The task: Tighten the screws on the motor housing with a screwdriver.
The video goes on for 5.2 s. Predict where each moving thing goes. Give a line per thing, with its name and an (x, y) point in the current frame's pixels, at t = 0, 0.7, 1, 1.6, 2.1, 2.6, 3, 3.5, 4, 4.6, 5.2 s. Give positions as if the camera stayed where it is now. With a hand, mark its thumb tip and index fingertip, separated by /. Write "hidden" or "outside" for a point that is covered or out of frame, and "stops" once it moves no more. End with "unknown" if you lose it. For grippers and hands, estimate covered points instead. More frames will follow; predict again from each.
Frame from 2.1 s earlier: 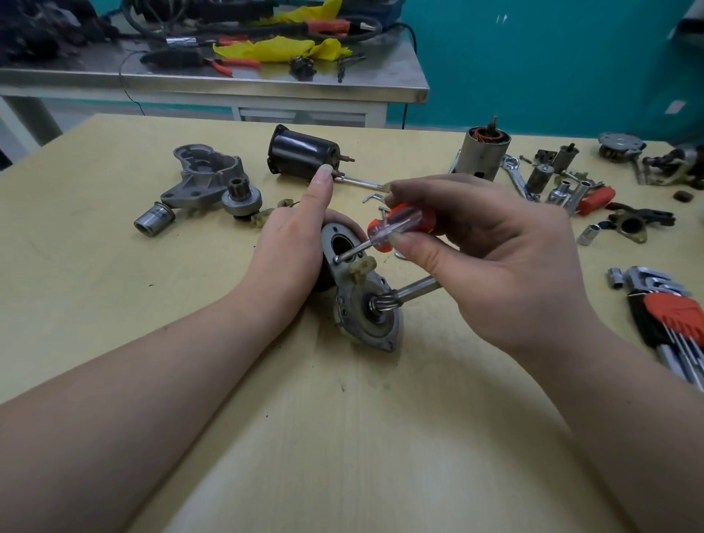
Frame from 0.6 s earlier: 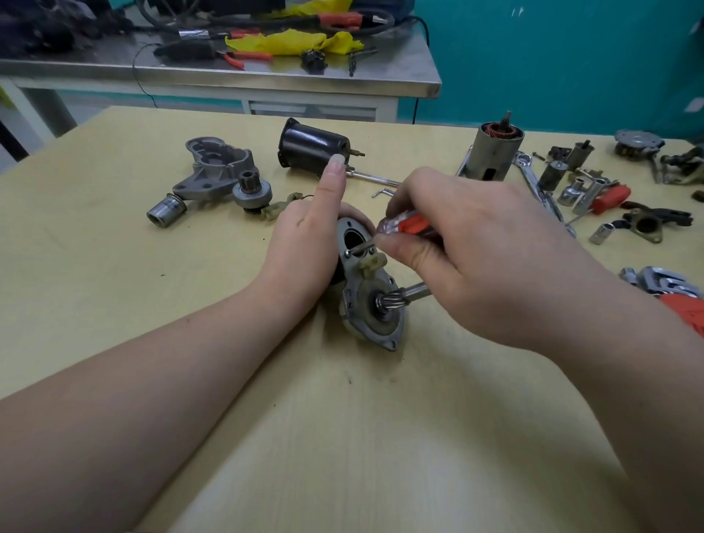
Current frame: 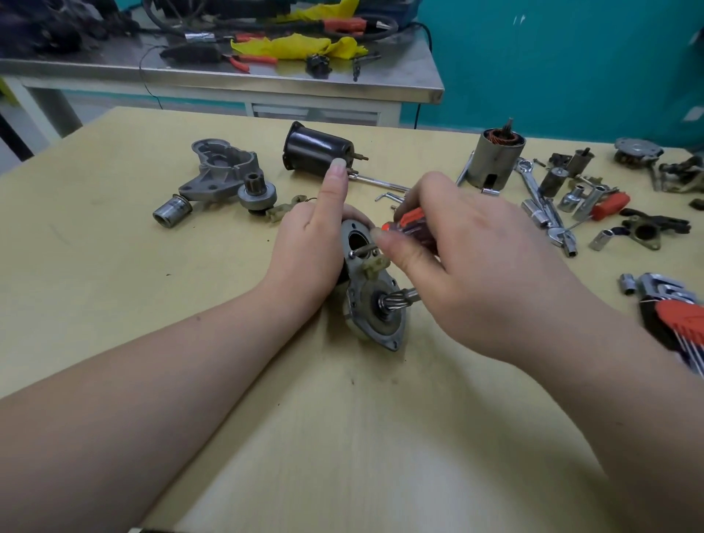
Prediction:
stubby screwdriver with red and clear handle: (400, 225) (410, 217) (396, 240) (393, 230) (395, 228) (397, 222) (398, 226) (388, 222) (390, 237) (406, 223) (397, 234)
right hand: (377, 228)/(406, 230) (366, 214)/(391, 229) (372, 252)/(390, 228) (369, 243)/(392, 230) (375, 234)/(385, 221) (365, 221)/(389, 221) (395, 234)/(382, 199) (370, 225)/(374, 208) (386, 197)/(403, 217) (381, 227)/(397, 220) (381, 245)/(383, 228)

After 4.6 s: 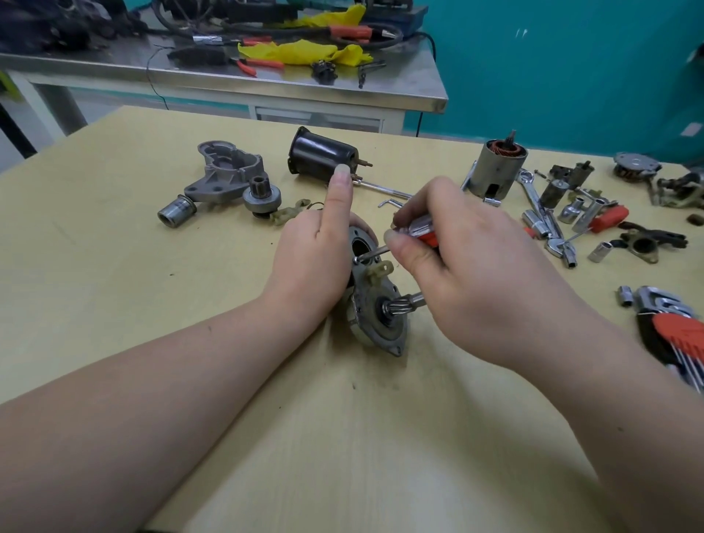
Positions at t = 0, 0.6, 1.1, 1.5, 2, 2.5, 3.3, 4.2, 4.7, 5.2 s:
stubby screwdriver with red and clear handle: (411, 231) (403, 241) (418, 235) (408, 254) (400, 235) (401, 239) (407, 234) (412, 254) (408, 237) (407, 249)
left hand: (336, 166)/(376, 238) (342, 163)/(379, 241) (381, 208)/(387, 250) (370, 227)/(376, 262) (366, 224)/(378, 259) (367, 223)/(374, 258) (369, 223)/(372, 258) (365, 220)/(377, 254) (364, 214)/(378, 248) (363, 216)/(377, 257)
right hand: (387, 234)/(402, 227) (386, 252)/(389, 234) (402, 244)/(400, 229) (406, 219)/(389, 193) (414, 204)/(405, 169) (414, 218)/(400, 210) (404, 241)/(400, 210) (413, 193)/(398, 218) (404, 179)/(402, 240) (398, 219)/(397, 237)

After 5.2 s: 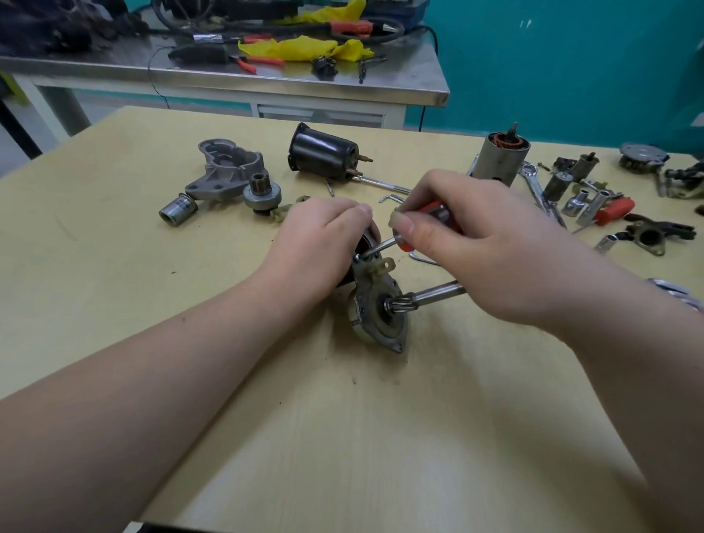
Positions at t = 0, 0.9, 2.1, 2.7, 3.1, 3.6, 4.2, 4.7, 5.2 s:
stubby screwdriver with red and clear handle: (405, 243) (421, 224) (411, 224) (412, 233) (412, 230) (407, 229) stops
left hand: (362, 211)/(376, 252) (368, 213)/(377, 254) (364, 210)/(373, 247) (364, 207)/(377, 244) (364, 200)/(374, 243) (363, 190)/(384, 231) (363, 189)/(379, 243) (363, 191)/(379, 239) (363, 191)/(371, 244)
right hand: (395, 213)/(395, 231) (392, 221)/(393, 201) (424, 221)/(416, 175) (429, 208)/(413, 203) (428, 210)/(419, 181) (422, 204)/(421, 162) (426, 221)/(432, 162) (426, 204)/(427, 177) (418, 212)/(428, 174)

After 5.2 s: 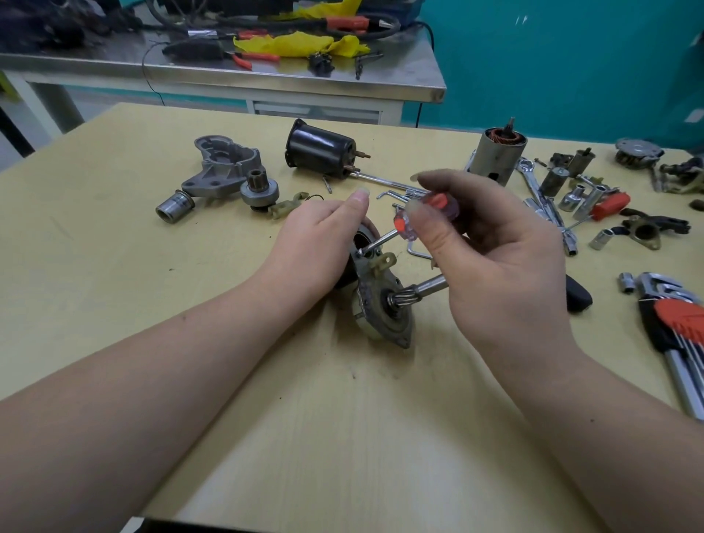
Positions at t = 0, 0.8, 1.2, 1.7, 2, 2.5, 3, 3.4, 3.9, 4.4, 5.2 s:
left hand: (361, 186)/(370, 239) (361, 185)/(381, 229) (361, 187)/(376, 235) (360, 188)/(366, 241) (361, 186)/(380, 230) (362, 185)/(359, 239) (363, 185)/(360, 239) (363, 186)/(372, 240) (364, 183)/(386, 223) (365, 184)/(384, 231) (364, 178)/(382, 236)
right hand: (417, 207)/(427, 168) (424, 209)/(435, 160) (434, 210)/(437, 159) (433, 208)/(433, 160) (432, 212)/(443, 154) (430, 210)/(429, 162) (414, 201)/(429, 161) (413, 198)/(427, 168) (434, 200)/(436, 160) (417, 207)/(435, 158) (409, 204)/(427, 180)

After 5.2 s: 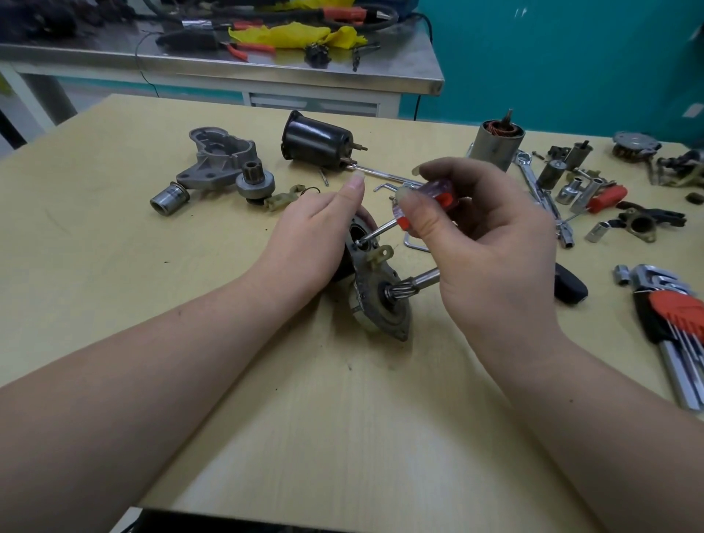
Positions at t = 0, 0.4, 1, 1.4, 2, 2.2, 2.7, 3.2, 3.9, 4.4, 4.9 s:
stubby screwdriver with red and clear handle: (404, 215) (412, 214) (409, 207) (410, 208) (411, 212) (411, 213) (413, 212) (409, 221) (417, 242) (449, 293) (421, 279)
motor housing assembly with shaft and black solenoid: (371, 274) (375, 273) (374, 273) (375, 273) (374, 272) (374, 274) (370, 275) (370, 274) (369, 274) (366, 270) (360, 259)
left hand: (360, 168)/(378, 228) (355, 153)/(387, 225) (347, 152)/(380, 225) (344, 150)/(380, 222) (339, 149)/(385, 222) (338, 148)/(384, 225) (332, 143)/(384, 213) (332, 146)/(378, 226) (336, 146)/(379, 233) (327, 140)/(376, 221) (321, 138)/(368, 205)
right hand: (404, 194)/(423, 170) (418, 184)/(427, 159) (424, 198)/(439, 140) (416, 200)/(435, 149) (410, 194)/(431, 160) (417, 198)/(435, 154) (399, 202)/(426, 161) (416, 195)/(418, 172) (425, 218)/(406, 182) (449, 234)/(416, 228) (405, 307)/(348, 209)

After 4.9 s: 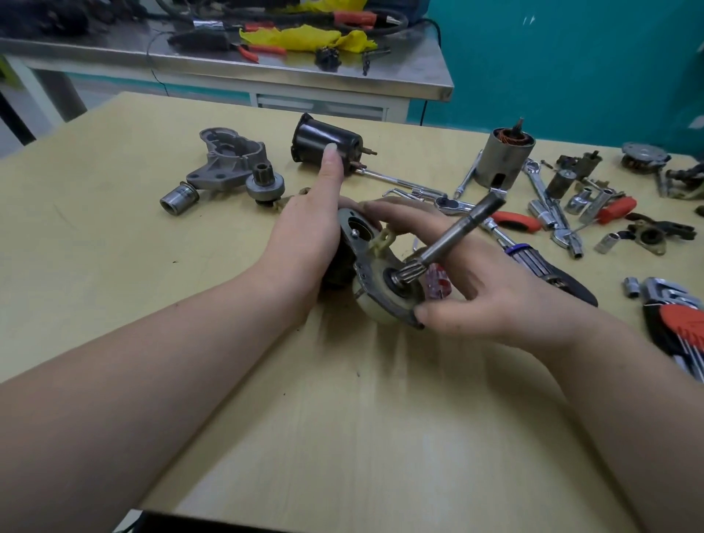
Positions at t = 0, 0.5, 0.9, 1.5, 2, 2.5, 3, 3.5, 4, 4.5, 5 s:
stubby screwdriver with red and clear handle: (436, 285) (436, 285) (436, 285) (436, 285) (436, 285) (436, 285) (492, 193) (417, 85) (385, 133) (388, 134) (387, 142)
motor housing assembly with shaft and black solenoid: (372, 265) (392, 250) (397, 243) (402, 247) (401, 247) (383, 214) (385, 213) (401, 249) (393, 251) stops
left hand: (335, 142)/(379, 211) (361, 135)/(402, 217) (359, 136)/(398, 211) (361, 147)/(401, 213) (392, 160)/(419, 202) (351, 176)/(367, 178) (341, 185)/(368, 186) (363, 210)/(400, 219) (365, 214)/(389, 221) (370, 214)/(394, 216) (370, 213)/(392, 214)
right hand: (417, 315)/(362, 215) (416, 273)/(393, 211) (417, 264)/(410, 170) (422, 259)/(414, 187) (419, 265)/(416, 187) (447, 208)/(452, 223) (496, 175)/(520, 130) (409, 93)/(413, 39) (381, 142)/(377, 105) (382, 137)/(377, 100) (374, 149)/(374, 116)

